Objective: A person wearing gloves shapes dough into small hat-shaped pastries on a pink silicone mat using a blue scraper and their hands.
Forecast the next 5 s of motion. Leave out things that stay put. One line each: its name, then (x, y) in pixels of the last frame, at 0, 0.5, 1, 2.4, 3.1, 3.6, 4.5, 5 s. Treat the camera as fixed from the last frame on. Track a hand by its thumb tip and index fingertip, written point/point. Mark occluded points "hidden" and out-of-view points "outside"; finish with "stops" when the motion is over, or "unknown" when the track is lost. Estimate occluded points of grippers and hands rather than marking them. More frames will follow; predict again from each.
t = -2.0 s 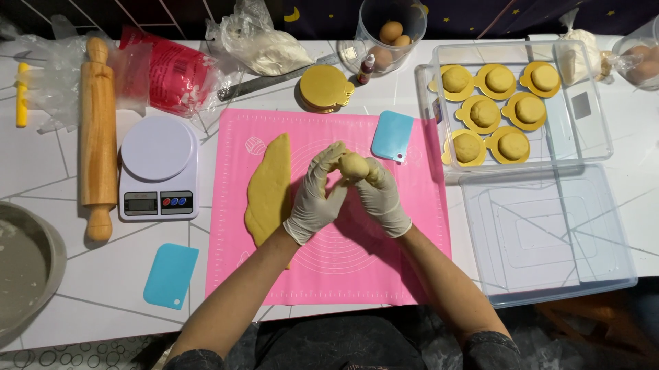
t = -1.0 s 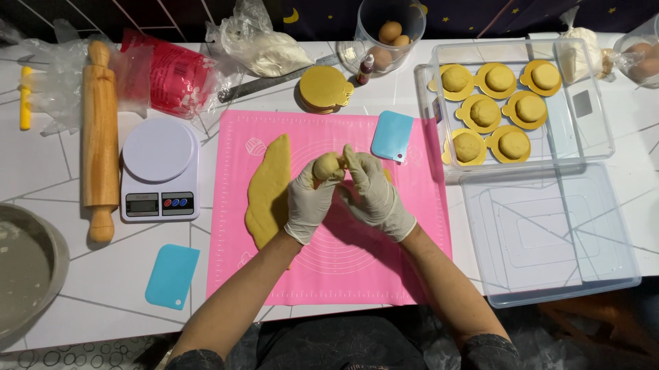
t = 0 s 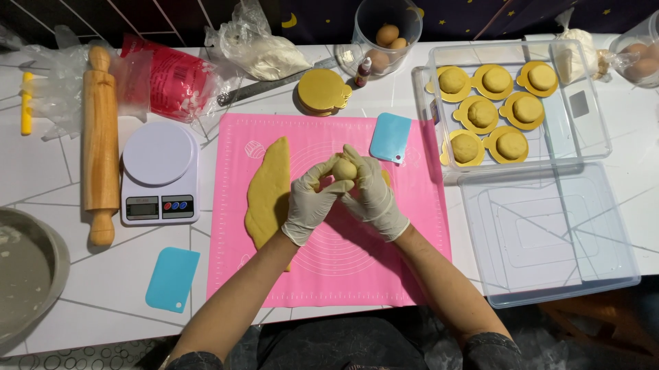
yellow dough ball: (345, 172) (354, 176) (339, 186) (353, 182) (340, 167) (357, 171) (357, 170) (345, 170)
left hand: (355, 182)/(342, 157) (359, 187)/(345, 168) (366, 191)/(338, 144) (347, 189)/(352, 165) (336, 174)/(340, 168) (354, 190)/(357, 163) (355, 186)/(344, 165) (357, 184)/(347, 160)
right hand: (337, 184)/(348, 149) (353, 192)/(344, 160) (327, 206)/(324, 168) (344, 204)/(342, 188) (343, 182)/(332, 174) (346, 174)/(341, 178) (365, 163)/(352, 180) (353, 163)/(354, 157)

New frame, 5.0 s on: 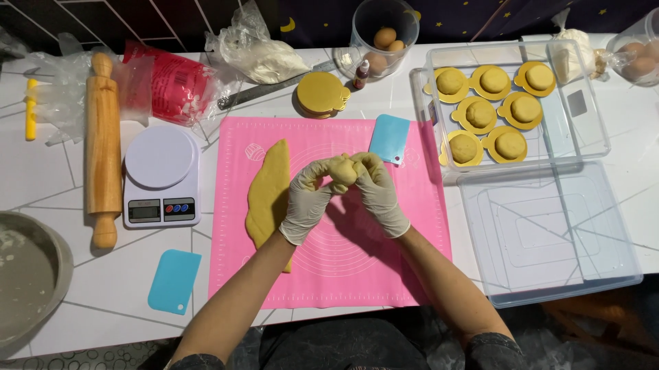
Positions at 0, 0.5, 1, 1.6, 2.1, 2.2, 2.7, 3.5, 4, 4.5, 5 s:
yellow dough ball: (343, 172) (339, 170) (341, 175) (347, 179) (360, 184) (360, 175) (369, 201) (356, 214) (373, 222) (377, 219) (358, 229)
left hand: (355, 185)/(345, 162) (343, 176)/(333, 149) (344, 186)/(348, 161) (348, 187)/(343, 176) (343, 186)/(351, 180) (352, 184)/(349, 181) (358, 197)/(345, 180) (339, 186)/(335, 137) (337, 212)/(337, 146) (335, 230)/(349, 151) (323, 235)/(336, 151)
right hand: (351, 165)/(351, 159) (334, 179)/(339, 168) (339, 187)/(347, 182) (353, 171)/(354, 183) (345, 182)/(350, 150) (357, 167)/(357, 146) (386, 162)/(373, 123) (363, 195)/(361, 147) (392, 204)/(378, 139) (384, 175)/(379, 126) (373, 180)/(372, 134)

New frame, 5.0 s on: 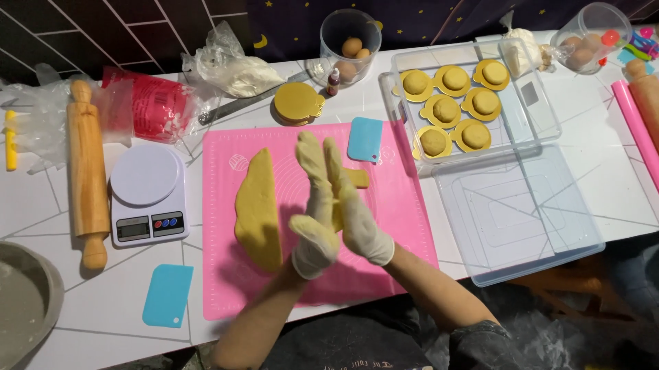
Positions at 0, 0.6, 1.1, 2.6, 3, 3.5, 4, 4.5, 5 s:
yellow dough ball: (338, 215) (341, 215) (346, 215) (349, 186) (315, 176) (322, 168) (321, 169) (312, 172) (309, 182)
left hand: (305, 220)/(312, 146) (298, 210)/(301, 137) (312, 200)/(316, 151) (339, 185)/(332, 155) (334, 184)/(315, 156) (316, 170)/(314, 159) (317, 168)/(320, 167) (328, 181)/(307, 159) (300, 150)/(304, 145)
right hand: (348, 170)/(344, 131) (358, 211)/(336, 150) (359, 189)/(343, 133) (395, 139)/(358, 101) (332, 166)/(319, 153) (312, 181)/(317, 147) (310, 182)/(317, 151) (307, 181)/(313, 147) (301, 185)/(301, 155)

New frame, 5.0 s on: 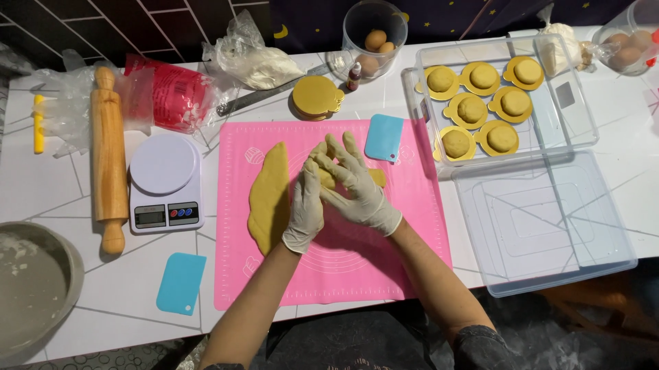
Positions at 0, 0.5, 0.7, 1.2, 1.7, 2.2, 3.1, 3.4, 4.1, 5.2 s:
yellow dough ball: (325, 180) (333, 196) (353, 196) (349, 199) (347, 196) (339, 192) (356, 191) (339, 195) (348, 194) (364, 191)
left hand: (318, 147)/(322, 142) (306, 160)/(309, 130) (335, 178)/(334, 143) (326, 166)/(323, 130) (309, 163)/(317, 123) (294, 154)/(310, 110) (337, 182)/(346, 141) (297, 161)/(314, 104) (332, 165)/(324, 113) (335, 174)/(347, 132)
right hand: (318, 183)/(319, 152) (362, 169)/(339, 138) (394, 149)/(361, 108) (376, 165)/(348, 131) (379, 167)/(350, 130) (375, 177)/(347, 139) (395, 147)/(363, 107) (374, 179)/(346, 145) (372, 168)/(356, 161) (409, 153)/(368, 104)

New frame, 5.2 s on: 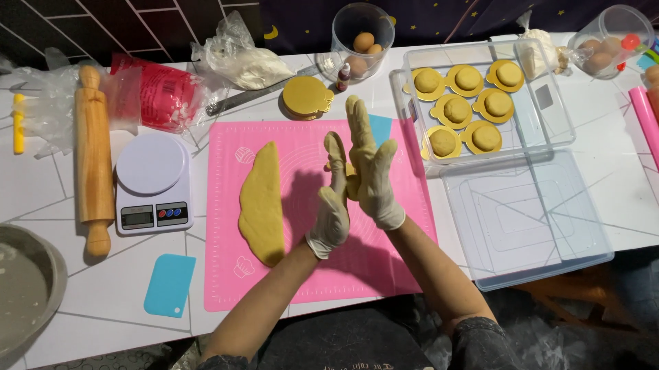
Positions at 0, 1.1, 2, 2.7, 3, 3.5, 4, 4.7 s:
yellow dough ball: (352, 185) (329, 186) (339, 185) (341, 187) (352, 190) (346, 187) (334, 189) (336, 190)
left hand: (324, 169)/(335, 128) (326, 145)/(308, 93) (313, 148)/(319, 114) (312, 158)/(321, 114) (338, 192)/(338, 143) (315, 159)/(329, 124) (302, 161)/(317, 105) (324, 168)/(317, 115)
right hand: (395, 147)/(356, 100) (366, 191)/(332, 143) (387, 137)/(354, 104) (388, 176)/(351, 128) (383, 144)/(354, 110) (394, 167)/(352, 117) (386, 164)/(349, 127) (354, 169)/(334, 143)

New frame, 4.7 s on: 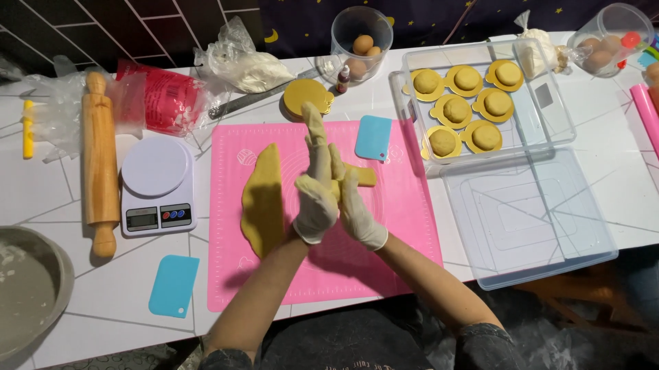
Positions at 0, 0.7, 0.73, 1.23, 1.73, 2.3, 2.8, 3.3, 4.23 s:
yellow dough ball: (335, 190) (333, 187) (330, 186) (353, 187) (337, 187) (335, 189) (356, 185) (335, 190) (350, 192)
left hand: (322, 169)/(314, 117) (311, 169)/(308, 109) (321, 155)/(303, 105) (334, 179)/(337, 142) (324, 170)/(315, 137) (296, 166)/(309, 110) (332, 199)/(338, 169) (296, 154)/(311, 109) (345, 162)/(337, 132)
right hand: (353, 170)/(333, 145) (347, 161)/(325, 142) (351, 167)/(329, 146) (381, 141)/(347, 111) (375, 161)/(339, 124) (365, 154)/(326, 133) (393, 140)/(356, 99) (335, 187)/(331, 136) (392, 168)/(347, 116)

